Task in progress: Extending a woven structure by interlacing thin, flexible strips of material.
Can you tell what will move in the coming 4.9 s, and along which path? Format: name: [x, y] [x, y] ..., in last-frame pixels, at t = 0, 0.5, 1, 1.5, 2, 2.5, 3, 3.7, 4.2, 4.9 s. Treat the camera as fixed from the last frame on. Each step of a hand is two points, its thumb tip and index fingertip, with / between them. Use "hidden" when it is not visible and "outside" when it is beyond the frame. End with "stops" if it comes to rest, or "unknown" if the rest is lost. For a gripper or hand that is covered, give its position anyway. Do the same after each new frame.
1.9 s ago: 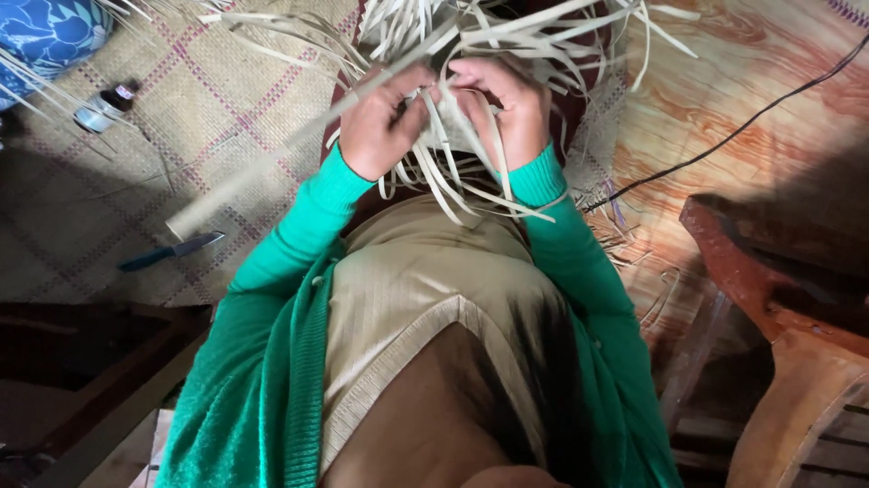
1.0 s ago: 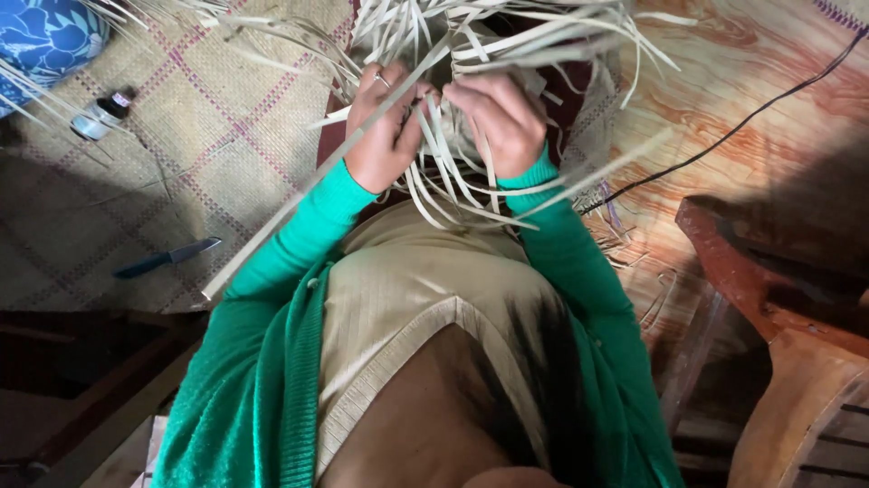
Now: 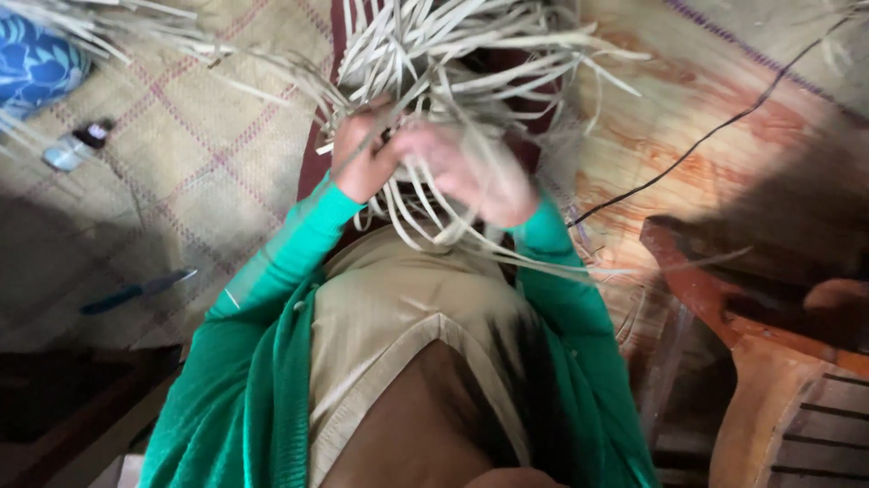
partly woven palm-strip basket: [445, 106] [445, 107] [422, 114] [427, 114] [398, 116] [411, 113] [399, 106] [398, 107] [399, 109] [405, 117]
left hand: [415, 119]/[405, 133] [421, 116]/[401, 132] [422, 112]/[415, 121] [393, 129]/[366, 126] [314, 145]/[330, 155] [347, 142]/[348, 120] [320, 108]/[327, 94] [352, 124]/[358, 108] [358, 121]/[356, 115] [368, 133]/[371, 145]
right hand: [451, 173]/[430, 146] [451, 133]/[457, 104] [421, 154]/[422, 155] [352, 219]/[340, 201] [405, 222]/[393, 205] [488, 240]/[478, 237] [396, 154]/[412, 131] [393, 160]/[394, 154] [390, 176]/[393, 157] [412, 156]/[419, 129]

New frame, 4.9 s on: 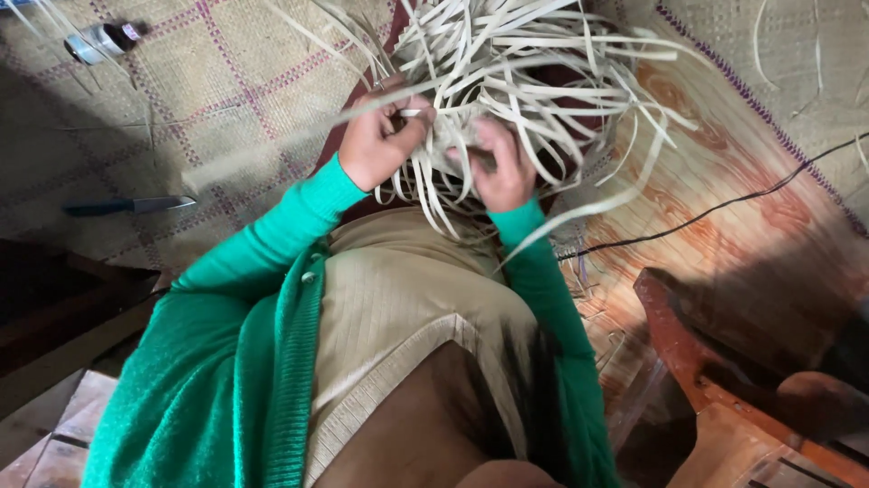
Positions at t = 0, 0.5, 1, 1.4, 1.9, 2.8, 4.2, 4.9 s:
left hand: [429, 111]/[428, 125] [441, 121]/[432, 133] [423, 117]/[427, 121] [438, 137]/[440, 133] [435, 129]/[439, 131] [441, 132]/[438, 132] [435, 121]/[440, 128] [452, 125]/[450, 134]
right hand: [460, 147]/[477, 122] [499, 148]/[456, 151] [663, 186]/[675, 173] [470, 140]/[466, 128] [448, 147]/[443, 144] [450, 152]/[452, 153] [450, 155]/[458, 162] [474, 136]/[470, 139]

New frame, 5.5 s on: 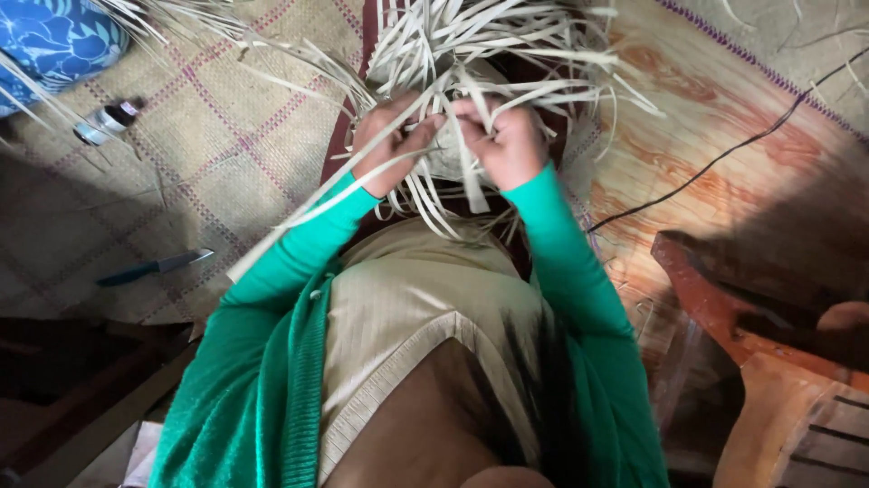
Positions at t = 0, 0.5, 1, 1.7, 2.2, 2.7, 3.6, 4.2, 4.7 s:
partly woven palm-strip basket: [441, 102] [446, 102] [451, 105] [449, 105] [456, 111] [444, 107] [442, 103] [449, 105] [449, 90]
left hand: [439, 118]/[440, 110] [440, 123]/[436, 123] [437, 121]/[428, 116] [441, 125]/[441, 115] [436, 109]/[436, 107] [445, 104]/[441, 118] [443, 118]/[429, 136] [460, 112]/[434, 120] [460, 84]/[445, 93]
right hand: [457, 121]/[451, 107] [465, 102]/[467, 105] [484, 143]/[487, 137] [464, 118]/[461, 115] [534, 76]/[536, 50] [515, 149]/[532, 157] [494, 122]/[478, 117] [476, 109]/[473, 98] [457, 115]/[463, 113]

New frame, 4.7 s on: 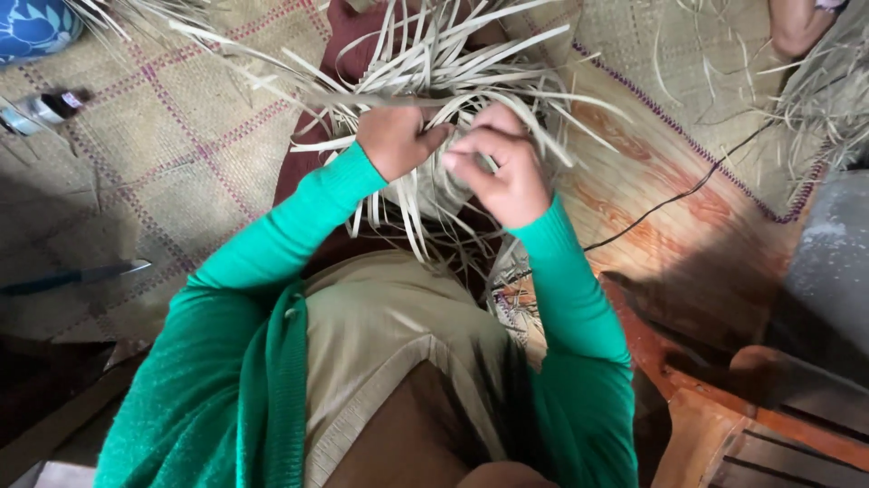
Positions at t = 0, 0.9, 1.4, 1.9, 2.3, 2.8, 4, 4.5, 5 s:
partly woven palm-strip basket: [437, 133] [422, 135] [407, 137] [399, 135] [398, 132] [397, 142] [419, 147] [430, 143] [427, 144]
left hand: [445, 128]/[430, 134] [422, 179]/[386, 185] [387, 118]/[381, 121] [365, 136]/[365, 139] [380, 129]/[367, 133] [393, 139]/[389, 140] [416, 144]/[404, 142] [420, 142]/[410, 152] [421, 146]/[414, 150]
right hand: [446, 158]/[451, 157] [438, 127]/[433, 122] [415, 142]/[427, 123] [391, 177]/[402, 178] [401, 177]/[401, 176] [423, 158]/[417, 144] [453, 149]/[441, 137] [550, 65]/[514, 20] [556, 112]/[511, 64]

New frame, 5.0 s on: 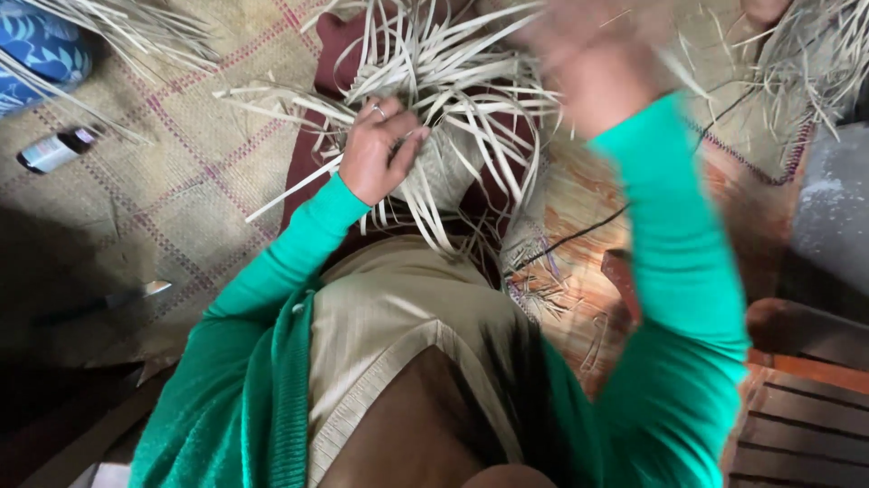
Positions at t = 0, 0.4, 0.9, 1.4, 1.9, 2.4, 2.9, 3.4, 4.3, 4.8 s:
partly woven palm-strip basket: [428, 129] [425, 130] [425, 135] [424, 135] [417, 124] [424, 126] [408, 129] [415, 135] [437, 133] [435, 122]
single loose palm strip: hidden hidden hidden hidden hidden hidden hidden hidden [496, 179] [535, 165]
left hand: [423, 130]/[417, 136] [422, 128]/[415, 124] [424, 129]/[418, 126] [419, 126]/[413, 131] [425, 130]/[415, 139] [426, 134]/[416, 137] [425, 140]/[414, 146] [412, 149]/[408, 149] [452, 129]/[441, 133] [490, 147]/[491, 147]
right hand: [543, 87]/[498, 47] [462, 121]/[470, 118] [462, 155]/[454, 147] [460, 162]/[456, 172] [471, 191]/[465, 201] [519, 226]/[520, 200] [481, 175]/[486, 158] [712, 114]/[713, 105] [508, 178]/[464, 186] [553, 156]/[535, 155]

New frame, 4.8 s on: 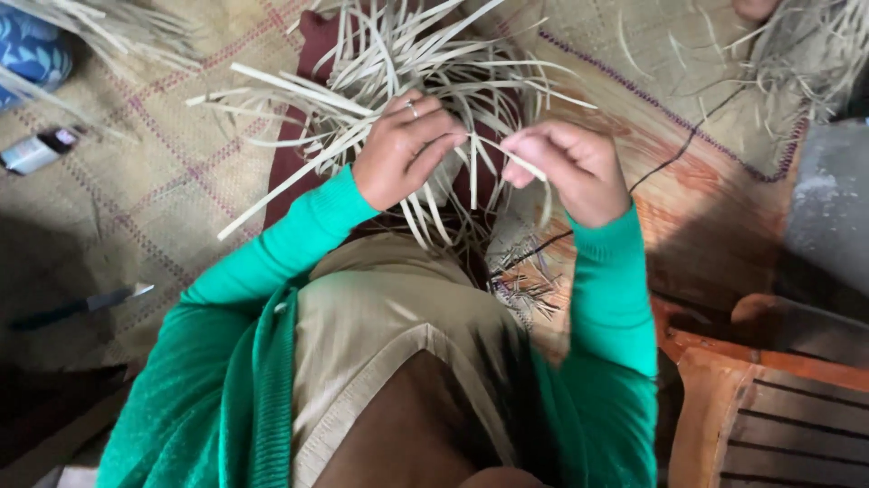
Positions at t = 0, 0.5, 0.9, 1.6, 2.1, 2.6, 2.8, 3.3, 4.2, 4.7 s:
partly woven palm-strip basket: [401, 115] [401, 115] [401, 115] [401, 115] [401, 115] [401, 115] [401, 115] [401, 115] [391, 118] [368, 131]
single loose palm strip: [508, 153] [476, 136] [460, 115] [475, 117] [494, 152] [494, 155] [489, 149] hidden hidden hidden
left hand: [460, 135]/[462, 135] [457, 137]/[454, 142] [446, 119]/[446, 132] [428, 132]/[435, 138] [483, 158]/[486, 152] [479, 156]/[480, 159] [477, 152]/[480, 156] [473, 168]/[491, 163] [383, 107]/[377, 109] [338, 133]/[331, 144]
right hand: [525, 143]/[508, 143] [491, 133]/[484, 133] [480, 104]/[478, 112] [517, 97]/[511, 106] [507, 159]/[500, 150] [512, 155]/[506, 156] [509, 144]/[498, 143] [492, 198]/[490, 168] [473, 129]/[465, 122] [386, 193]/[391, 169]

